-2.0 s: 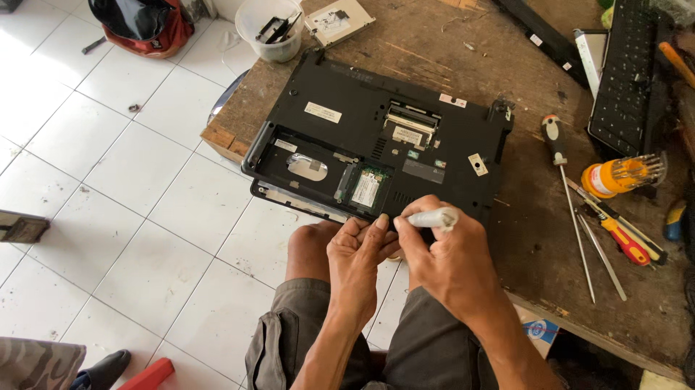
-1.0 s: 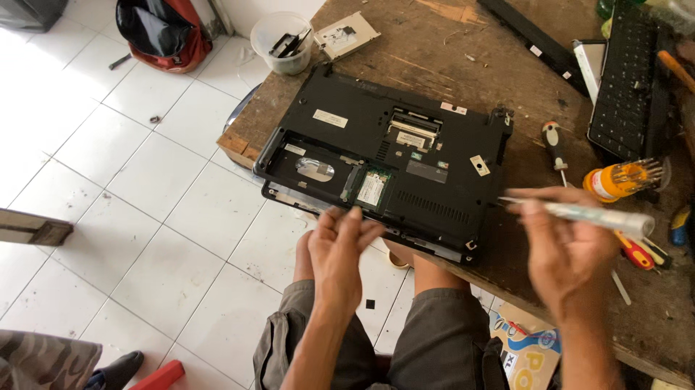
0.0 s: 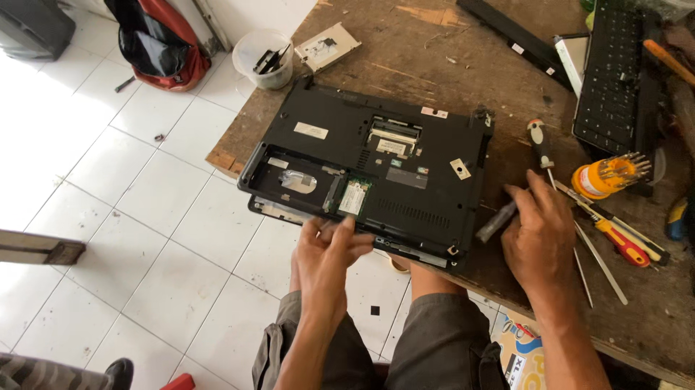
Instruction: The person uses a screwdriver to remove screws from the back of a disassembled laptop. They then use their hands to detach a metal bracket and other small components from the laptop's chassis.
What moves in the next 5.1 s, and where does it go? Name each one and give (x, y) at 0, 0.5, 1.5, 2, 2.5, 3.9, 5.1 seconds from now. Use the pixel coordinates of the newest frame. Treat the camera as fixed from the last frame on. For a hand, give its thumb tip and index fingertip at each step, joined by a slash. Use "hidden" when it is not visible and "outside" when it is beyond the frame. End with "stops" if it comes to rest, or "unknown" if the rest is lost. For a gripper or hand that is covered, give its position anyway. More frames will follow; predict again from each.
black laptop: (367, 168) (367, 168) (367, 168) (375, 171) (376, 171) (381, 143) (373, 156)
left hand: (350, 217)/(335, 216) (311, 315)/(282, 287) (333, 272)/(302, 239) (342, 255)/(323, 232) (339, 233)/(331, 232) (316, 193)/(296, 165) (353, 244)/(360, 238)
right hand: (526, 221)/(509, 185) (532, 222)/(515, 190) (530, 221)/(514, 194) (423, 267)/(433, 205) (451, 251)/(435, 211) (427, 216)/(420, 186) (454, 256)/(468, 236)

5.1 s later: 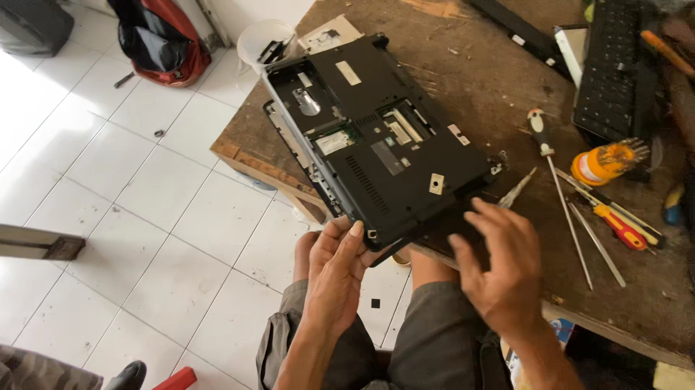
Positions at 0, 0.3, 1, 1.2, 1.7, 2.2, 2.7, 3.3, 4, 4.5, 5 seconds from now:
black laptop: (375, 143) (372, 146) (372, 144) (367, 146) (361, 150) (374, 149) (374, 148) (380, 146) (384, 147) stops
small clear-handled screwdriver: (513, 194) (513, 194) (513, 194) (513, 194) (513, 194) (513, 194) (513, 194) (501, 203) (469, 228) (395, 214) (365, 211)
left hand: (356, 226)/(363, 221) (357, 234)/(365, 235) (367, 232)/(361, 218) (369, 234)/(362, 223) (367, 239)/(345, 216) (364, 239)/(345, 211) (381, 251)/(355, 215) (381, 248)/(362, 224) (382, 248)/(362, 223) stops
right hand: (454, 236)/(468, 216) (524, 209)/(526, 198) (505, 207)/(509, 193) (521, 210)/(522, 199) (574, 237)/(577, 229) (601, 242)/(609, 233) (593, 227)/(600, 223) (532, 202)/(521, 182) (437, 226)/(426, 222) (379, 243)/(373, 234) (360, 237)/(369, 233)

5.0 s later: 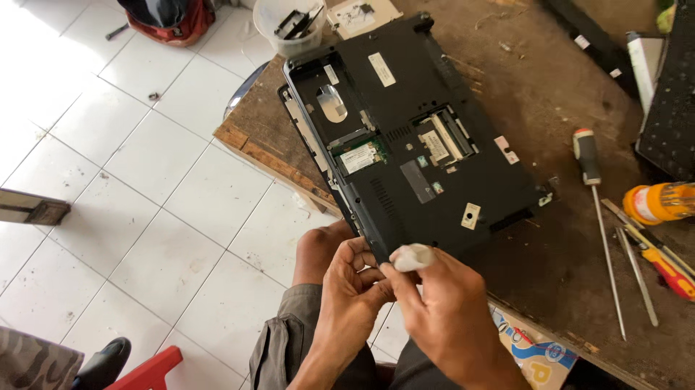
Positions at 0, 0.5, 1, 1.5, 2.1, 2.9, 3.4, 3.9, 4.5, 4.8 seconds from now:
black laptop: (408, 149) (411, 153) (410, 154) (413, 157) (412, 155) (417, 152) (418, 149) (425, 143) (454, 141) (451, 137)
small clear-handled screwdriver: (409, 259) (461, 281) (465, 278) (517, 282) (494, 248) (473, 223) (486, 197) (583, 240) (589, 248) (589, 248)
left hand: (403, 280)/(382, 245) (408, 279)/(382, 247) (402, 273)/(376, 245) (402, 276)/(380, 236) (401, 273)/(380, 247) (416, 282)/(395, 234) (419, 278)/(390, 237) (422, 269)/(386, 227) (423, 259)/(390, 220) (408, 253)/(373, 208)
right hand: (386, 268)/(398, 265) (422, 280)/(417, 269) (422, 272)/(416, 266) (474, 268)/(465, 260) (454, 247)/(452, 250) (440, 235)/(450, 235) (458, 221)/(473, 235) (569, 251)/(587, 247) (520, 255)/(498, 248) (458, 235)/(447, 244)

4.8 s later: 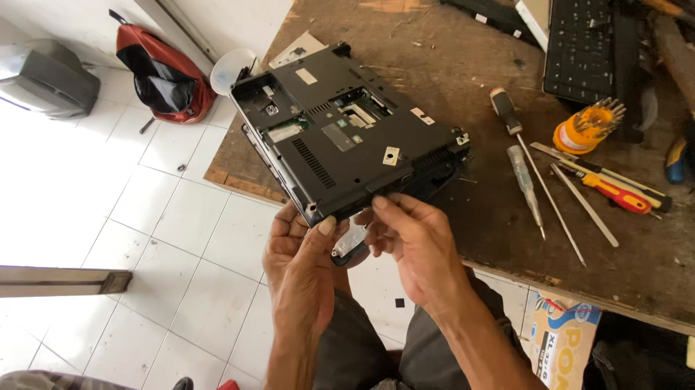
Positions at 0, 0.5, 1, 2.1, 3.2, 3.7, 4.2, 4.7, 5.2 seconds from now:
black laptop: (342, 128) (336, 132) (336, 131) (338, 131) (336, 142) (333, 150) (326, 150) (336, 144) (334, 143)
left hand: (328, 222)/(305, 197) (312, 227)/(293, 202) (298, 224)/(294, 202) (298, 221)/(295, 198) (326, 240)/(325, 217) (328, 247)/(333, 225) (323, 240)/(330, 221) (352, 249)/(336, 226) (336, 220)/(351, 200)
right hand: (377, 202)/(371, 212) (363, 205)/(356, 214) (356, 209)/(358, 219) (370, 199)/(369, 209) (392, 212)/(396, 222) (400, 222)/(399, 229) (433, 228)/(432, 226) (449, 187)/(443, 183) (418, 174)/(426, 188)

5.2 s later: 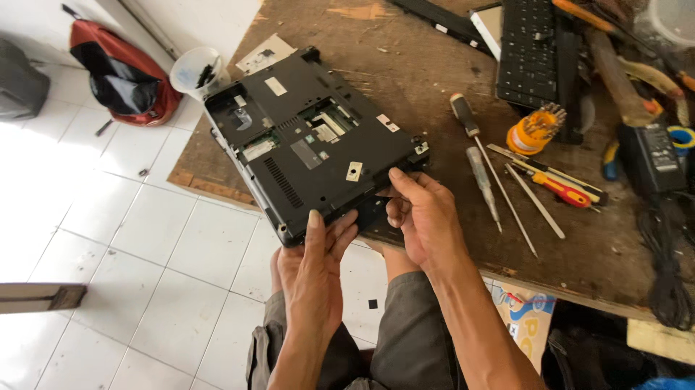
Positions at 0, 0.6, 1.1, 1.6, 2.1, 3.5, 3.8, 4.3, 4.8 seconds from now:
black laptop: (309, 141) (301, 144) (305, 144) (307, 148) (305, 149) (320, 174) (317, 166) (306, 158) (285, 151)
left hand: (313, 216)/(327, 197) (278, 214)/(300, 209) (282, 217)/(305, 218) (346, 214)/(341, 213) (339, 215)/(338, 220) (313, 282)/(308, 273) (308, 269)/(317, 275) (304, 249)/(306, 278) (318, 237)/(303, 222)
right hand: (392, 171)/(399, 185) (353, 201)/(368, 192) (354, 205)/(373, 197) (360, 211)/(377, 199) (357, 214)/(372, 205) (430, 174)/(428, 177) (441, 179)/(441, 169) (496, 189)/(508, 188) (517, 200)/(524, 193)

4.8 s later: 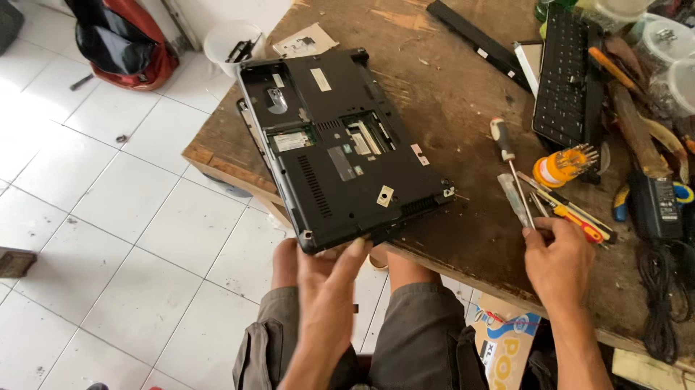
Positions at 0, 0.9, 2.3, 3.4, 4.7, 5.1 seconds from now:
black laptop: (337, 149) (331, 152) (331, 152) (337, 150) (350, 152) (352, 154)
long screwdriver with black and white handle: (516, 178) (457, 129) (434, 139) (529, 111) (499, 171) (499, 171)
left hand: (360, 244)/(340, 225) (381, 216)/(356, 191) (379, 222)/(351, 200) (379, 221)/(373, 209) (374, 224)/(359, 208) (387, 225)/(392, 227)
right hand: (530, 231)/(536, 225) (398, 173)/(398, 170) (398, 171)/(397, 180) (436, 166)/(435, 176) (471, 204)/(471, 194) (456, 205)/(459, 194)

